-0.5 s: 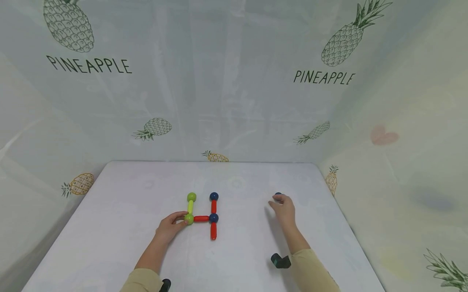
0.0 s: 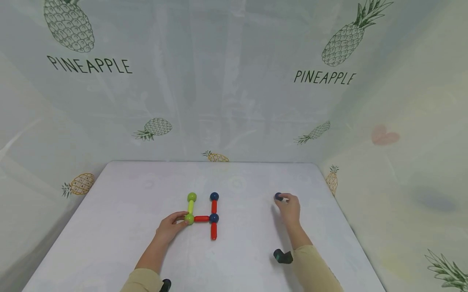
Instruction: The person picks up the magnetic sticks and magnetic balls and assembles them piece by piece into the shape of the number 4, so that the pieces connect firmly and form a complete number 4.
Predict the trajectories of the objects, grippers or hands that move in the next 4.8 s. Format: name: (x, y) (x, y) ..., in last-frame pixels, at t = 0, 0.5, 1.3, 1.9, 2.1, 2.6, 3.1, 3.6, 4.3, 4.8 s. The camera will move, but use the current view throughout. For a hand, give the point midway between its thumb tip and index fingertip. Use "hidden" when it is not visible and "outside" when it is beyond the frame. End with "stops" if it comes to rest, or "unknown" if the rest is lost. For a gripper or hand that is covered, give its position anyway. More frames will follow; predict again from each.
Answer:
dark blue magnetic ball: (279, 196) (278, 196) (279, 196) (277, 197) (275, 199) (265, 205) (257, 209) (250, 213) (240, 224) (231, 230)
right hand: (280, 201) (281, 199) (281, 198) (280, 199) (278, 201) (268, 207) (259, 210) (251, 216) (241, 226) (232, 232)

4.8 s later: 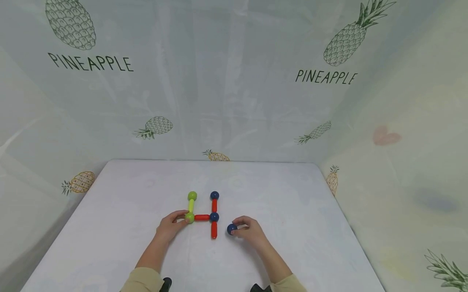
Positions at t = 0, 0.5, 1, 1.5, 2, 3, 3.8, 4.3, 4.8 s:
dark blue magnetic ball: (232, 230) (226, 235) (221, 239) (218, 243) (216, 244) stops
right hand: (232, 232) (226, 237) (221, 241) (218, 245) (216, 247) (213, 250) stops

